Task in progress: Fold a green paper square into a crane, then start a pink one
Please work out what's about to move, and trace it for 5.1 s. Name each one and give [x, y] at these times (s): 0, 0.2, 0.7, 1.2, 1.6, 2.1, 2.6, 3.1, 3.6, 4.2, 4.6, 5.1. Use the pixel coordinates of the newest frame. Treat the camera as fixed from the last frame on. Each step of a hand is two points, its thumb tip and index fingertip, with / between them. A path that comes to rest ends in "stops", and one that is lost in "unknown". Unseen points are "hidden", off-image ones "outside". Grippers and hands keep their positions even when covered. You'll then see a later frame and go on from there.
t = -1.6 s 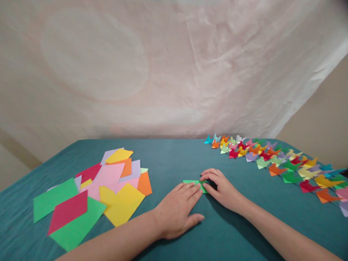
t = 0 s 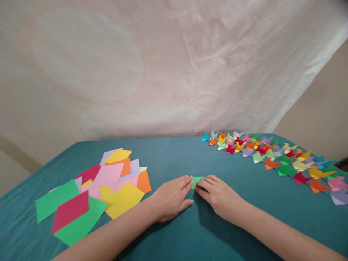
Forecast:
left hand: [194, 204]/[196, 184] [194, 203]/[196, 184] [195, 205]/[198, 188] [194, 204]/[198, 190] [189, 201]/[189, 192] [186, 200]/[183, 195] unknown
right hand: [201, 194]/[195, 191] [205, 192]/[200, 192] [211, 189]/[210, 195] [204, 191]/[199, 190] [204, 191]/[201, 191] [209, 190]/[203, 191] [209, 183]/[203, 186] [202, 187]/[198, 175] [205, 184]/[202, 185] [211, 182]/[202, 175] [212, 178]/[208, 177] [211, 179]/[208, 178]

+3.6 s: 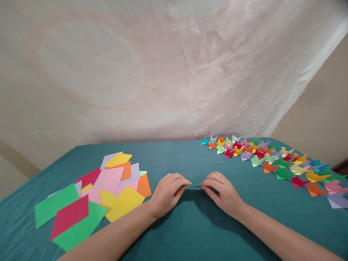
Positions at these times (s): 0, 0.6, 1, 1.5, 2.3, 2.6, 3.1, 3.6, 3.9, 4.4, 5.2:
left hand: [186, 188]/[191, 186] [183, 185]/[189, 185] [182, 180]/[186, 180] [182, 180]/[186, 180] [187, 188]/[191, 184] [191, 196]/[195, 193] [185, 188]/[187, 190] [184, 188]/[187, 191] [186, 195]/[190, 191] [188, 192]/[189, 192] [203, 225]/[204, 191]
right hand: [205, 187]/[202, 188] [211, 186]/[202, 178] [211, 181]/[208, 180] [211, 183]/[208, 182] [207, 192]/[197, 189] [206, 191]/[196, 186] [212, 186]/[201, 181] [209, 186]/[198, 186] [210, 191]/[199, 192] [207, 193]/[203, 195] [206, 183]/[209, 191]

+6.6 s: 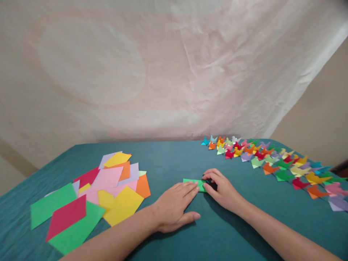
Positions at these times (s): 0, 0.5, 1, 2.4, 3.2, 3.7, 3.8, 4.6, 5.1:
left hand: [200, 219]/[202, 190] [201, 220]/[202, 190] [201, 219]/[203, 190] [200, 219]/[203, 190] [200, 219]/[202, 190] [197, 212]/[199, 188] [195, 208]/[199, 187] stops
right hand: [207, 184]/[203, 182] [207, 187]/[205, 181] [206, 187]/[201, 183] [205, 189]/[203, 182] [204, 190]/[196, 188] [203, 192]/[197, 190] [205, 194]/[196, 190] [207, 198]/[197, 191] [211, 197]/[208, 195]

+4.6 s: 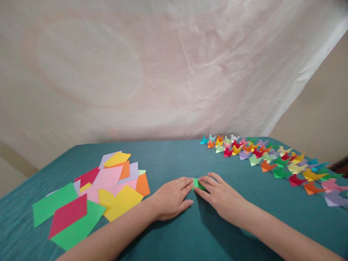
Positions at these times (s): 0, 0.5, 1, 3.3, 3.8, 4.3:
folded green origami paper: [195, 183] [196, 184] [196, 183] [194, 187] [192, 186] [197, 190]
right hand: [205, 196]/[195, 189] [209, 194]/[206, 192] [205, 194]/[201, 192] [235, 209]/[210, 196] [207, 193]/[194, 185] [196, 191]/[194, 182]

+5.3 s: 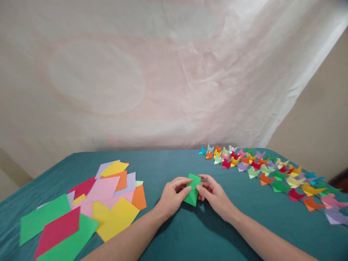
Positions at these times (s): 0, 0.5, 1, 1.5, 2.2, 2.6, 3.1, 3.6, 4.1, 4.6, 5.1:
folded green origami paper: [192, 190] [191, 191] [192, 190] [191, 191] [194, 190] [193, 190] [193, 190] [193, 193] [193, 195] [192, 196] [191, 198]
right hand: [198, 187]/[197, 180] [201, 188]/[201, 180] [200, 190]/[199, 182] [199, 192]/[198, 183] [201, 188]/[200, 185] [202, 188]/[200, 186] [201, 186]/[199, 185] [200, 189]/[198, 190] [200, 191]/[198, 188] [201, 191]/[199, 185] [198, 193]/[198, 194]

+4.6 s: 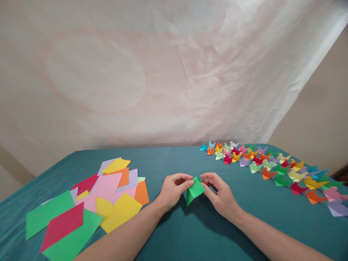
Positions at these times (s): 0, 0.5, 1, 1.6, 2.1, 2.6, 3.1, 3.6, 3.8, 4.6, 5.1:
folded green origami paper: [195, 190] [193, 192] [194, 194] [198, 184] [200, 181] [197, 184] [197, 184] [196, 182] [196, 184] stops
left hand: [195, 183]/[193, 180] [195, 183]/[194, 182] [196, 185]/[196, 188] [192, 180]/[195, 179] [192, 183]/[196, 178] [193, 184]/[197, 177] [196, 187]/[200, 179] [197, 188]/[199, 182] [196, 186]/[197, 185] [196, 187]/[196, 187] [194, 187]/[191, 186]
right hand: [203, 184]/[201, 179] [200, 186]/[200, 188] [200, 187]/[203, 193] [207, 177]/[205, 180] [207, 176]/[205, 178] [202, 181]/[201, 181] [202, 181]/[200, 183] [202, 183]/[200, 184] [200, 185]/[198, 186] stops

